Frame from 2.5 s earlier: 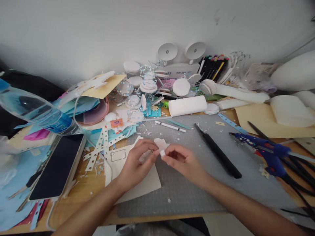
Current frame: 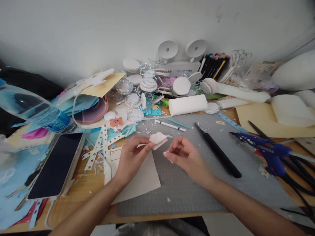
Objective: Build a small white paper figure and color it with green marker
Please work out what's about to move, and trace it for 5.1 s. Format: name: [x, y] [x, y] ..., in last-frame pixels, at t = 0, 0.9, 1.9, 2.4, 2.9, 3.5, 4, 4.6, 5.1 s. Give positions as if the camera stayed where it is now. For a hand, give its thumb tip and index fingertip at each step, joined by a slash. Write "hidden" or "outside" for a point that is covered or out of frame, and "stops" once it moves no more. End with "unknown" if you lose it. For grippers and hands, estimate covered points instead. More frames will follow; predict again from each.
small white paper figure: [158, 140] [164, 144] [164, 143] [163, 145] [161, 148] [163, 150] [168, 140] [171, 138] [171, 138]
left hand: [152, 145]/[152, 146] [159, 152]/[160, 150] [160, 153]/[161, 150] [161, 151]/[159, 150] [161, 154]/[156, 154] [162, 152]/[159, 160] [166, 158]/[161, 163] [166, 164]/[163, 168] [142, 146]/[140, 142]
right hand: [165, 154]/[174, 150] [163, 153]/[164, 145] [164, 150]/[165, 143] [163, 154]/[165, 145] [166, 151]/[167, 146] [167, 152]/[172, 146] [174, 142]/[182, 141] [168, 155]/[167, 156] [181, 140]/[178, 133]

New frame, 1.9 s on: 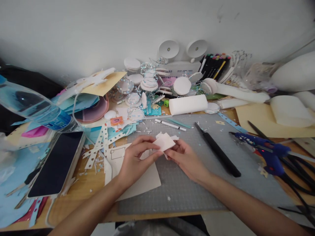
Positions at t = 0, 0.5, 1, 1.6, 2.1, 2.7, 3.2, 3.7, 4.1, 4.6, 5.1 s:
small white paper figure: [164, 142] [163, 144] [162, 147] [164, 149] [169, 139] [172, 137] stops
white paper sheet with ragged edge: [145, 153] [145, 153] [145, 153] [145, 153] [145, 153] [145, 153] [142, 145] [154, 159] [151, 174] [153, 171] [155, 172]
left hand: [161, 152]/[161, 149] [162, 150]/[159, 149] [161, 152]/[157, 153] [162, 150]/[159, 158] [166, 157]/[162, 162] [166, 162]/[164, 167] [142, 145]/[140, 141] [160, 162]/[160, 148] [161, 160]/[158, 167] [160, 160]/[160, 167] [157, 163]/[159, 170]
right hand: [165, 149]/[165, 142] [164, 153]/[165, 144] [167, 150]/[168, 145] [167, 151]/[173, 145] [175, 141]/[182, 140] [169, 153]/[167, 155] [182, 139]/[179, 132] [164, 158]/[165, 156] [161, 159]/[163, 161] [162, 163]/[164, 165] [163, 164]/[162, 167]

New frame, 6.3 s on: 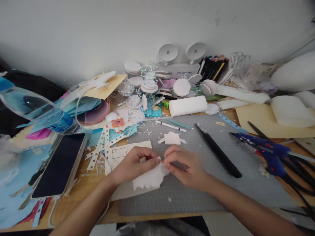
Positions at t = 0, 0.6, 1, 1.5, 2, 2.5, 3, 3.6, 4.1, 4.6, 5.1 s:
white paper sheet with ragged edge: [150, 176] [149, 174] [147, 174] [140, 154] [141, 145] [143, 139] [143, 139] [153, 139] [155, 157] [156, 162] [158, 165]
torn white paper strip: hidden hidden [164, 164] [171, 162] [183, 138] [161, 156] [164, 156] [161, 153] stops
left hand: [160, 159]/[159, 167] [162, 163]/[158, 173] [161, 160]/[154, 172] [149, 141]/[149, 147] [139, 138]/[140, 127] [158, 149]/[158, 154] [135, 134]/[132, 142] [146, 144]/[147, 144] [160, 155]/[158, 148] [161, 158]/[162, 162] [160, 160]/[162, 164]
right hand: [167, 164]/[166, 167] [165, 161]/[165, 162] [166, 162]/[166, 164] [171, 163]/[171, 164] [185, 137]/[185, 137] [164, 156]/[169, 153] [167, 159]/[167, 161] [175, 147]/[171, 148] [166, 157]/[169, 160] [164, 161]/[164, 159] [165, 161]/[164, 163]

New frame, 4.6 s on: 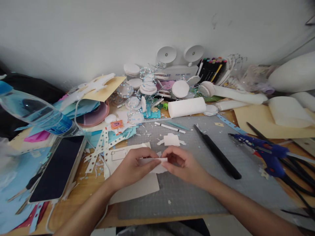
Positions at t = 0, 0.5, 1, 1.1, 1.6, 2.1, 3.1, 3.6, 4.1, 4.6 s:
small white paper figure: [171, 140] [171, 140] [171, 140] [171, 140] [171, 140] [171, 140] [171, 140] [171, 140] [174, 140] [160, 133]
white paper sheet with ragged edge: [155, 165] [157, 167] [155, 171] [153, 169] [150, 170] [151, 162] [135, 141] [145, 143] hidden hidden
small folded white paper strip: hidden hidden hidden hidden hidden [164, 158] [180, 144] [184, 137] [198, 167] [199, 162]
left hand: [161, 160]/[161, 164] [159, 162]/[162, 166] [159, 158]/[159, 165] [158, 155]/[158, 162] [161, 160]/[158, 163] [161, 162]/[156, 168] [140, 140]/[140, 132] [140, 145]/[142, 141] [174, 147]/[177, 138] [162, 138]/[158, 131]
right hand: [164, 163]/[164, 161] [164, 163]/[163, 165] [166, 168]/[162, 172] [166, 168]/[163, 172] [163, 165]/[167, 166] [164, 161]/[166, 161] [179, 145]/[179, 143] [185, 135]/[184, 137] [202, 170]/[196, 170] [197, 164]/[200, 162]

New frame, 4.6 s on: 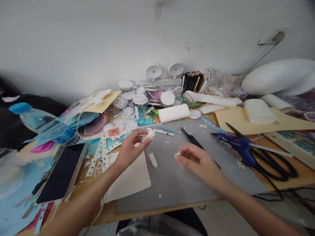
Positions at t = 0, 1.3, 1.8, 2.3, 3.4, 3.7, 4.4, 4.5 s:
small white paper figure: [148, 136] [142, 139] [142, 139] [142, 139] [149, 143] stops
small folded white paper strip: [177, 155] [148, 154] [148, 151] [149, 152] [151, 159] [152, 159] [153, 158] [154, 157]
left hand: [150, 140]/[148, 134] [145, 150]/[147, 153] [146, 154]/[149, 149] [146, 153]/[148, 152] [145, 154]/[145, 148] [146, 155]/[146, 146] [143, 148]/[144, 146] [144, 149]/[144, 146]
right hand: [176, 157]/[179, 156] [151, 154]/[152, 154] [152, 153]/[155, 152] [151, 152]/[151, 152] [149, 152]/[148, 154] [150, 150]/[149, 154] [151, 149]/[152, 152] [152, 149]/[155, 152]

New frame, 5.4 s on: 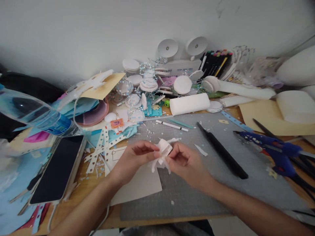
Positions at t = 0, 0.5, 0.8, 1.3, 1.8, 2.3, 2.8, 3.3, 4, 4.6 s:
small white paper figure: [164, 149] [152, 140] [150, 139] [153, 144] [150, 143] [152, 143] stops
small folded white paper strip: [166, 162] [172, 151] [172, 151] [172, 151] [172, 151] hidden hidden hidden hidden hidden
blue hot glue gun: [276, 149] [276, 149] [276, 149] [270, 147] [279, 122] [195, 148] [194, 149] [194, 150] [195, 150] [197, 149]
left hand: [160, 154]/[159, 150] [151, 143]/[149, 144] [148, 141]/[147, 142] [151, 145]/[149, 148] [151, 143]/[146, 148] [153, 144]/[148, 151] [154, 146]/[149, 152] stops
right hand: [164, 159]/[172, 161] [173, 145]/[169, 145] [259, 181]/[252, 174] [260, 153]/[277, 159] [227, 136]/[248, 134] [190, 150]/[192, 146] [189, 151]/[191, 145] [189, 151]/[190, 147] [191, 150]/[192, 147] [192, 150]/[194, 146]

